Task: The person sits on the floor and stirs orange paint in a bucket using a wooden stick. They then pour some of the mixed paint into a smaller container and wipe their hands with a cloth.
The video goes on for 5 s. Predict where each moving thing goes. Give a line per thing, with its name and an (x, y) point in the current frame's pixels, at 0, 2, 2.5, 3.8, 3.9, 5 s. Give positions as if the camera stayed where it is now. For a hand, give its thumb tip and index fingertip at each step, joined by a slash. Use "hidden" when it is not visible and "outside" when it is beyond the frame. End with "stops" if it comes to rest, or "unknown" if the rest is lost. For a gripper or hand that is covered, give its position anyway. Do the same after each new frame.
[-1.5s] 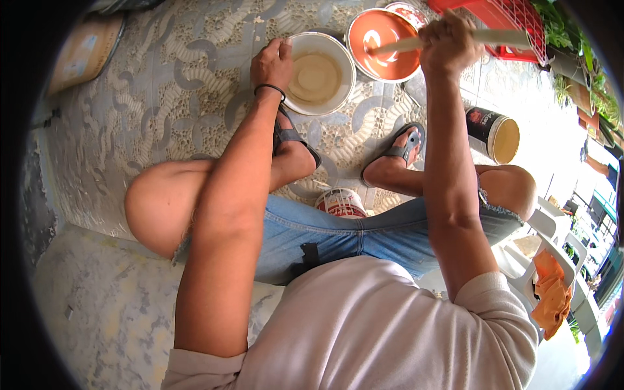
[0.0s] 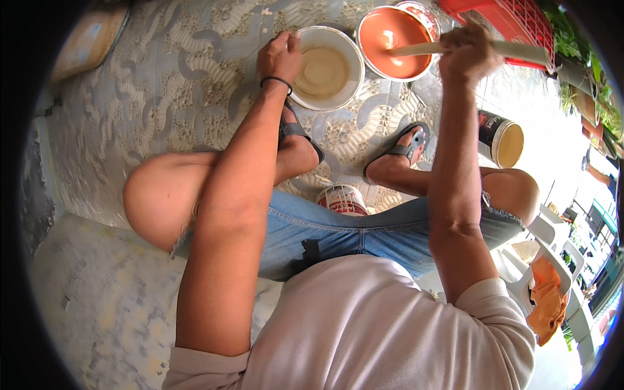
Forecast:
long pale stirring stick: (466, 47) hidden (483, 46) (474, 52) (472, 53) (477, 32)

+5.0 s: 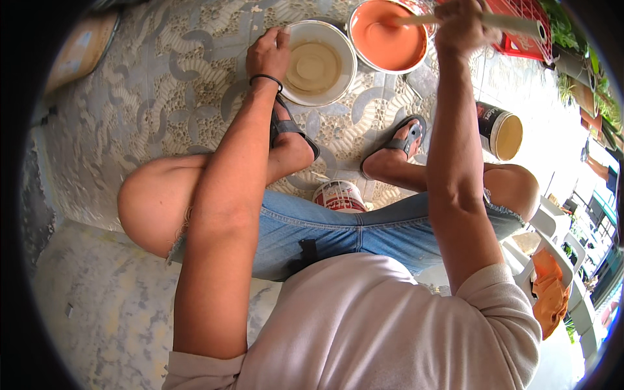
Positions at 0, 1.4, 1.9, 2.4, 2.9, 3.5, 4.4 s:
long pale stirring stick: (466, 19) (478, 26) (543, 58) (520, 75) (457, 57) (267, 15) (241, 12)
left hand: (287, 30)/(281, 29) (283, 25)/(278, 24) (279, 27)/(277, 31) (276, 26)/(275, 33) (251, 27)/(267, 30) outside (110, 24)/outside
right hand: outside/(462, 2) (504, 11)/(498, 22) unknown

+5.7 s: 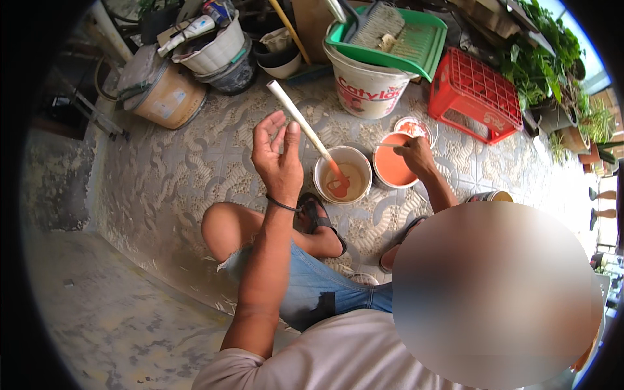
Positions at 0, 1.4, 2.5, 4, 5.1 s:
orange paint bucket with white handle: (396, 162) (399, 187) stops
left hand: (294, 124)/(282, 114) (287, 121)/(283, 117) (403, 160)/(400, 158) (362, 150)/(381, 153) (381, 170)/(411, 158)
right hand: (396, 150)/(404, 153) (442, 170)/(449, 162) (462, 225)/(465, 208) (395, 210)/(399, 185) (387, 174)/(389, 127)

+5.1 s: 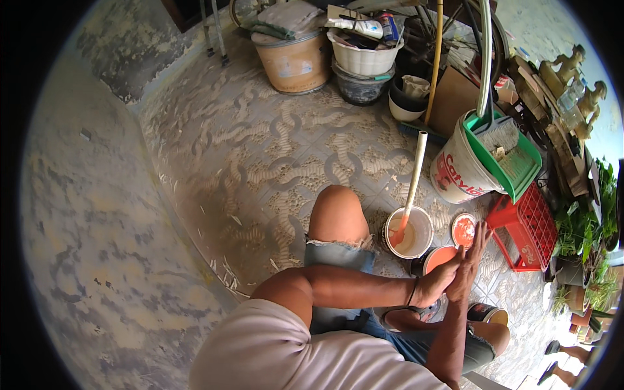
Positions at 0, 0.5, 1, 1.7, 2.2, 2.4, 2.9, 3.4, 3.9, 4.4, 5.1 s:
orange paint bucket with white handle: (438, 262) (438, 262) (438, 262) (441, 267) (441, 266) (441, 265) (445, 277) (458, 274) (455, 267) (447, 256) (449, 255)
left hand: (463, 251)/(476, 253) (473, 260)/(479, 257) (391, 187)/(382, 192) (399, 193)/(390, 201) (391, 256)/(392, 260) (401, 265)/(399, 266) (410, 265)/(413, 270) (423, 251)/(440, 257) (420, 254)/(437, 256) (426, 261)/(438, 261) (424, 263)/(439, 265)
right hand: (470, 257)/(479, 224) (475, 268)/(470, 274) (476, 265)/(467, 272) (464, 270)/(462, 272) (464, 262)/(464, 266) (463, 263)/(464, 268) (480, 273)/(476, 270) (503, 273)/(495, 265) (497, 256)/(487, 247) (487, 233)/(475, 227) (483, 229)/(473, 223)

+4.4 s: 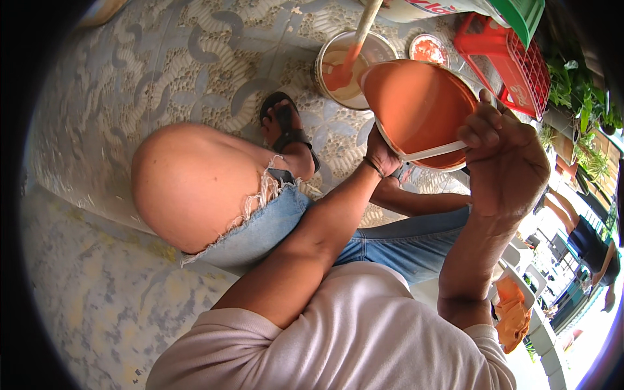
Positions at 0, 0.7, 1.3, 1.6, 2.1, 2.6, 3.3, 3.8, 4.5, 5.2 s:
orange paint bucket with white handle: (421, 114) (424, 112) (424, 110) (425, 111) (424, 110) (427, 108) (434, 113) (434, 115) (425, 108) (422, 108)
left hand: (386, 115)/(404, 111) (385, 117)/(407, 115) (389, 122)/(408, 120) (390, 124)/(409, 124) (392, 126)/(410, 123) (397, 128)/(416, 123) (386, 123)/(408, 118) (384, 121)/(406, 115) (400, 126)/(419, 118) (399, 124)/(422, 119)
right hand: (513, 121)/(483, 95) (503, 108)/(477, 86) (497, 100)/(470, 80) (497, 96)/(470, 79) (495, 90)/(472, 78) (494, 90)/(475, 80) (507, 103)/(482, 86) (503, 106)/(480, 90) (484, 76)/(462, 71) (477, 72)/(453, 67)

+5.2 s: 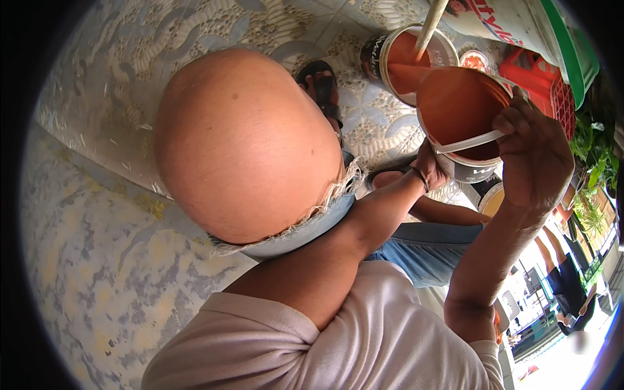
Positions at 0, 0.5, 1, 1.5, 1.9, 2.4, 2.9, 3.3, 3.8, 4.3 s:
orange paint bucket with white handle: (465, 122) (474, 130) (478, 138) (477, 136) (475, 136) (475, 139) stops
left hand: (435, 129)/(458, 131) (424, 124)/(444, 124) (414, 111)/(442, 119) (423, 109)/(449, 114) (426, 110)/(447, 112) (428, 111)/(449, 113) stops
right hand: (547, 122)/(532, 110) (553, 147)/(542, 132) (560, 169)/(541, 144) (555, 165)/(538, 146) (540, 161)/(529, 158) (521, 175)/(529, 156) (509, 89)/(498, 67) (500, 84)/(487, 64) (480, 68)/(473, 68) (464, 70)/(462, 76)

